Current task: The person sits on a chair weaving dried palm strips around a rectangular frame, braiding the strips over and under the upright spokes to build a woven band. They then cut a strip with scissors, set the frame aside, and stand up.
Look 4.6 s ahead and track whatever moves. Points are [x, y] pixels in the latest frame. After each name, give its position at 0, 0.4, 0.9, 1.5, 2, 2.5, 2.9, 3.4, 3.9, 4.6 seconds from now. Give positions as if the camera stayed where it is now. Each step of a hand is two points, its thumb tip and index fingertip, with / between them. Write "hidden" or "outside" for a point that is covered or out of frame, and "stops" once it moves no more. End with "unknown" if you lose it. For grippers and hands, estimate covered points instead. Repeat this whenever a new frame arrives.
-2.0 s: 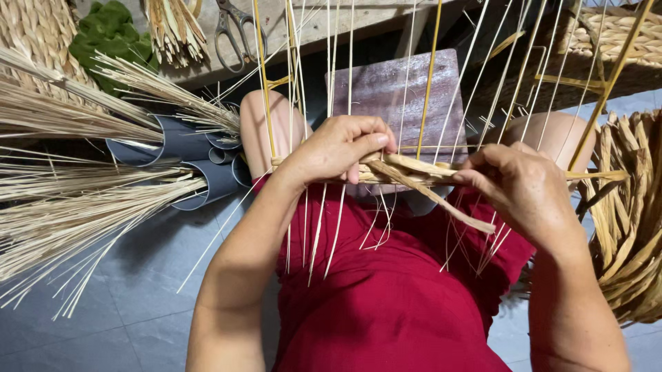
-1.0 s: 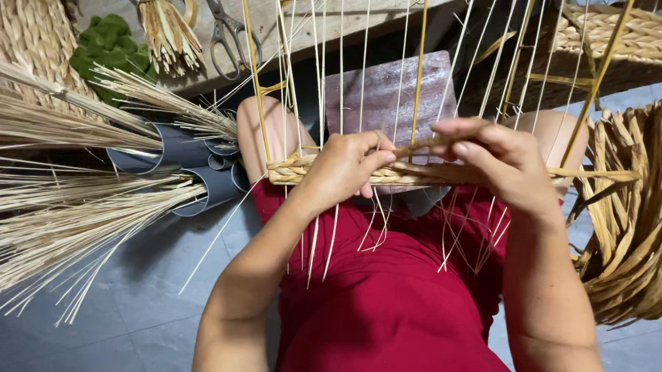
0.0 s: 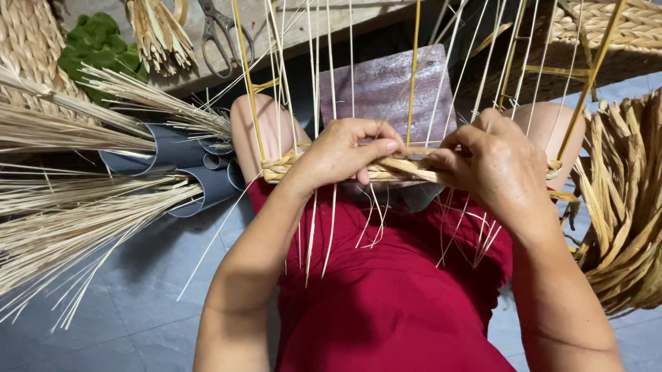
long dried palm strip: [455, 174] [467, 176] [447, 190] [510, 129] [496, 40] [405, 56] [392, 48] [530, 108] [565, 174] [477, 168]
short brownish palm strip: [416, 151] [422, 154] [431, 159] [447, 167] [447, 167] [447, 167] [447, 167] [447, 167] [447, 167] [464, 137]
left hand: [389, 145]/[397, 147] [371, 128]/[373, 116] [395, 140]/[390, 133] [411, 156]/[402, 150] [400, 152]/[390, 148] [404, 143]/[405, 141] [400, 145]/[403, 140] [293, 105]/[298, 92] [359, 145]/[369, 133] [424, 156]/[426, 148]
right hand: [435, 161]/[451, 145] [447, 160]/[462, 151] [457, 217]/[465, 200] [502, 149]/[511, 146] [396, 115]/[406, 96] [425, 109]/[420, 87] [456, 144]/[447, 130] [549, 176]/[551, 184] [605, 184]/[595, 177] [475, 140]/[469, 117]

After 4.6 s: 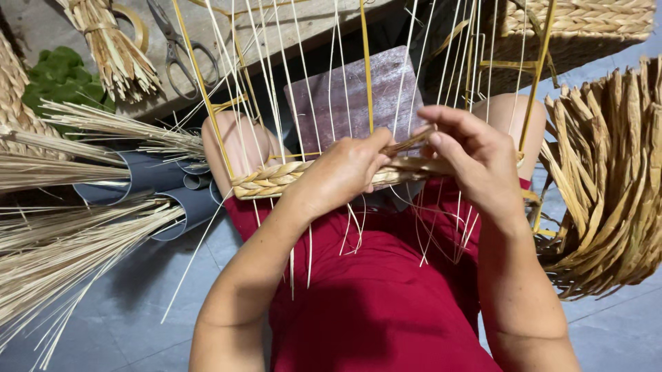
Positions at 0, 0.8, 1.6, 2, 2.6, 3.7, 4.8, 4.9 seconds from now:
long dried palm strip: [434, 167] [422, 178] [486, 199] [486, 199] [486, 199] [486, 199] [419, 177] [418, 179]
short brownish palm strip: [409, 142] [406, 147] [421, 153] [421, 153] [421, 153] [421, 153] hidden hidden
long pale golden palm strip: hidden hidden [568, 153] [556, 158] [552, 182] [492, 183] [555, 171] [554, 168]
left hand: [385, 160]/[386, 152] [397, 153]/[405, 142] [369, 141]/[373, 121] [364, 147]/[370, 136] [468, 184]/[471, 145] [393, 199]/[391, 186] [391, 164]/[385, 157] [391, 171]/[386, 163]
right hand: [429, 140]/[422, 118] [422, 149]/[435, 137] [576, 145]/[578, 139] [562, 177]/[579, 175] [567, 205]/[582, 197] [472, 218]/[491, 184] [412, 155]/[418, 139] [406, 161]/[410, 141]

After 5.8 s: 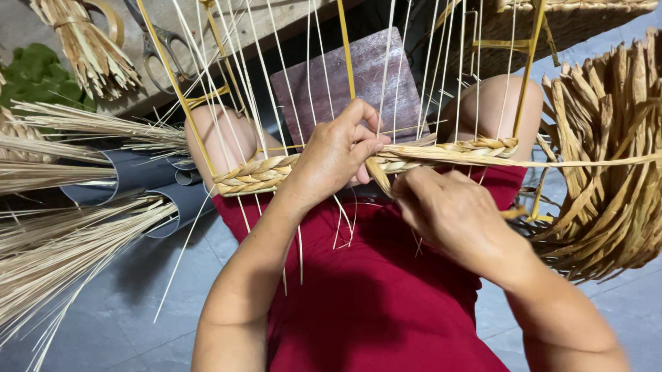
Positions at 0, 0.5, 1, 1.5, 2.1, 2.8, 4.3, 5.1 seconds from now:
long dried palm strip: [383, 182] [478, 122] [466, 70] [518, 100] [467, 146] [531, 131] [456, 173] [465, 191]
long pale golden palm strip: [522, 162] [483, 174] [543, 189] [472, 195] [456, 189] [525, 190] [512, 95] [487, 158]
left hand: [386, 140]/[374, 130] [397, 148]/[393, 146] [380, 148]/[380, 143] [390, 140]/[388, 142] [395, 129]/[400, 135] [402, 136]/[396, 125] [405, 141]/[407, 137] [428, 139]/[428, 139]
right hand: [398, 199]/[405, 188] [511, 114]/[510, 105] [404, 114]/[399, 102] [479, 131]/[463, 125] [487, 146]/[504, 135] [429, 178]/[442, 148] [520, 81]/[498, 99] [519, 116]/[507, 123]

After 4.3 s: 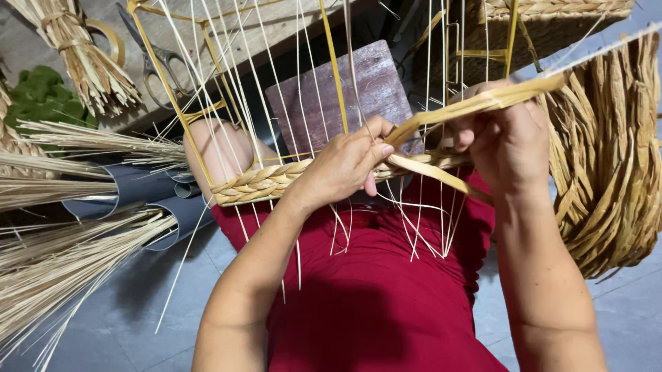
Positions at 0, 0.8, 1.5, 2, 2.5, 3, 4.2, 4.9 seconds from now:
long dried palm strip: [443, 176] [453, 194] [419, 166] [421, 176] [467, 114] [492, 80] [478, 149] [497, 149]
long pale golden palm strip: [486, 100] [469, 160] [546, 164] [532, 134] [479, 154] [562, 164] [492, 173] [489, 177]
left hand: [391, 146]/[393, 143] [413, 144]/[413, 144] [398, 136]/[397, 137] [412, 141]/[406, 130] [429, 145]/[423, 146] [413, 147]/[414, 144] [430, 128]/[436, 140] [431, 151]/[443, 129]
right hand: [493, 87]/[473, 104] [491, 119]/[480, 125] [423, 157]/[430, 147] [436, 196]/[447, 183] [505, 123]/[508, 121] [441, 113]/[439, 105] [502, 149]/[520, 150] [500, 194]/[510, 175]

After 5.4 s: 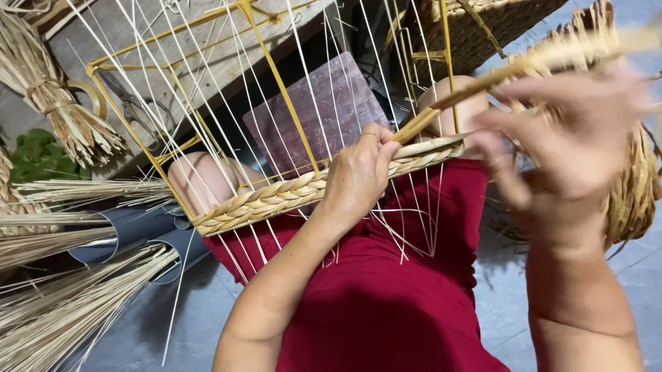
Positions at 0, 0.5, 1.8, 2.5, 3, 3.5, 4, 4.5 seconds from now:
long dried palm strip: [432, 146] hidden [454, 161] [460, 143] [473, 121] [475, 98] [463, 135] [471, 134]
long pale golden palm strip: [507, 70] [464, 60] [446, 142] [500, 139] [548, 138] [461, 159] stops
left hand: [395, 140]/[388, 141] [387, 157]/[389, 151] [387, 130]/[394, 127] [429, 151]/[429, 139] [405, 147]/[409, 142] [412, 135]/[409, 138] [421, 129]/[429, 135] [398, 135]/[399, 123]
right hand: [463, 136]/[471, 127] [400, 119]/[400, 105] [468, 135]/[485, 129] [486, 142]/[491, 131] [418, 118]/[420, 100] [505, 99]/[481, 103] [484, 136]/[493, 130] [509, 127]/[509, 121]

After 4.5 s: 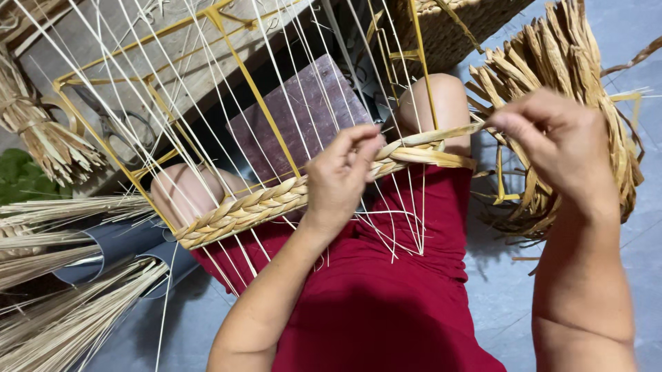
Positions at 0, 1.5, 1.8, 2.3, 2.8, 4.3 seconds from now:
long dried palm strip: [450, 132] [457, 155] [458, 152] [456, 155] [456, 155] hidden
long pale golden palm strip: [445, 158] [498, 46] [460, 113] [465, 129] [477, 126] [443, 43]
left hand: [376, 138]/[377, 126] [403, 128]/[402, 129] [415, 130]/[409, 130] [427, 129]/[423, 131] [386, 106]/[380, 93] [427, 116]/[418, 118]
right hand: [484, 125]/[485, 119] [547, 54]/[533, 67] [532, 86]/[510, 86] [482, 130]/[488, 133] [509, 125]/[509, 121] [438, 88]/[435, 71]

